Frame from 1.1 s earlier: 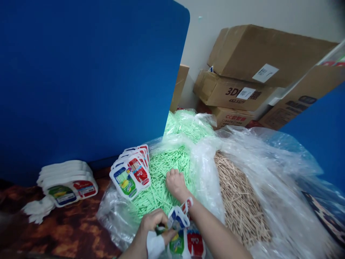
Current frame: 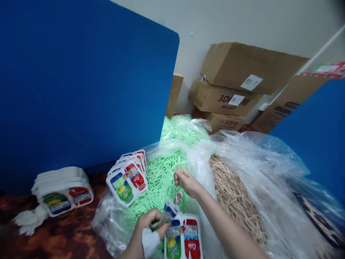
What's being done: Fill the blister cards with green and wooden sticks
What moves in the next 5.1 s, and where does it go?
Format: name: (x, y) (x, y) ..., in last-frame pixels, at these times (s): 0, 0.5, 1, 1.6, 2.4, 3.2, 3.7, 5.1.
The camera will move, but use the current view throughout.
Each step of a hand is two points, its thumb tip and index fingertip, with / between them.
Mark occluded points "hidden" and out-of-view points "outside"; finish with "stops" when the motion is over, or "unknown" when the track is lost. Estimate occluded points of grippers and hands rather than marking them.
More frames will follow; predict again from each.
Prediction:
green and red blister card: (169, 212) (164, 202) (166, 198) (167, 198) (171, 196) (123, 180) (130, 183) hidden
small bunch of green sticks: (179, 176) (192, 170) (192, 176) (181, 187) (163, 193) hidden hidden hidden
stack of green and red blister cards: (128, 178) (128, 178) (128, 178) (128, 178) (128, 178) (128, 178) (128, 178) (128, 192)
left hand: (165, 222)/(157, 228) (162, 212)/(159, 219) (164, 208)/(162, 215) (164, 207)/(167, 211) (167, 199)/(167, 193) (122, 189)/(106, 178) (120, 185)/(112, 173) (125, 201)/(103, 175)
right hand: (175, 169)/(175, 174) (192, 165)/(185, 166) (187, 177)/(179, 179) (175, 188)/(170, 184) (181, 182)/(179, 181) (131, 174)/(129, 168) (139, 169)/(141, 161) (144, 195)/(140, 167)

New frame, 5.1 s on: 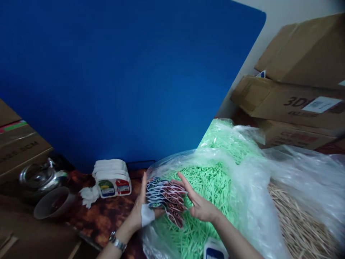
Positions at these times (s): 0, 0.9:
stack of green and red blister cards: (166, 199) (167, 191)
right hand: (190, 212)/(179, 174) (180, 211)/(180, 175)

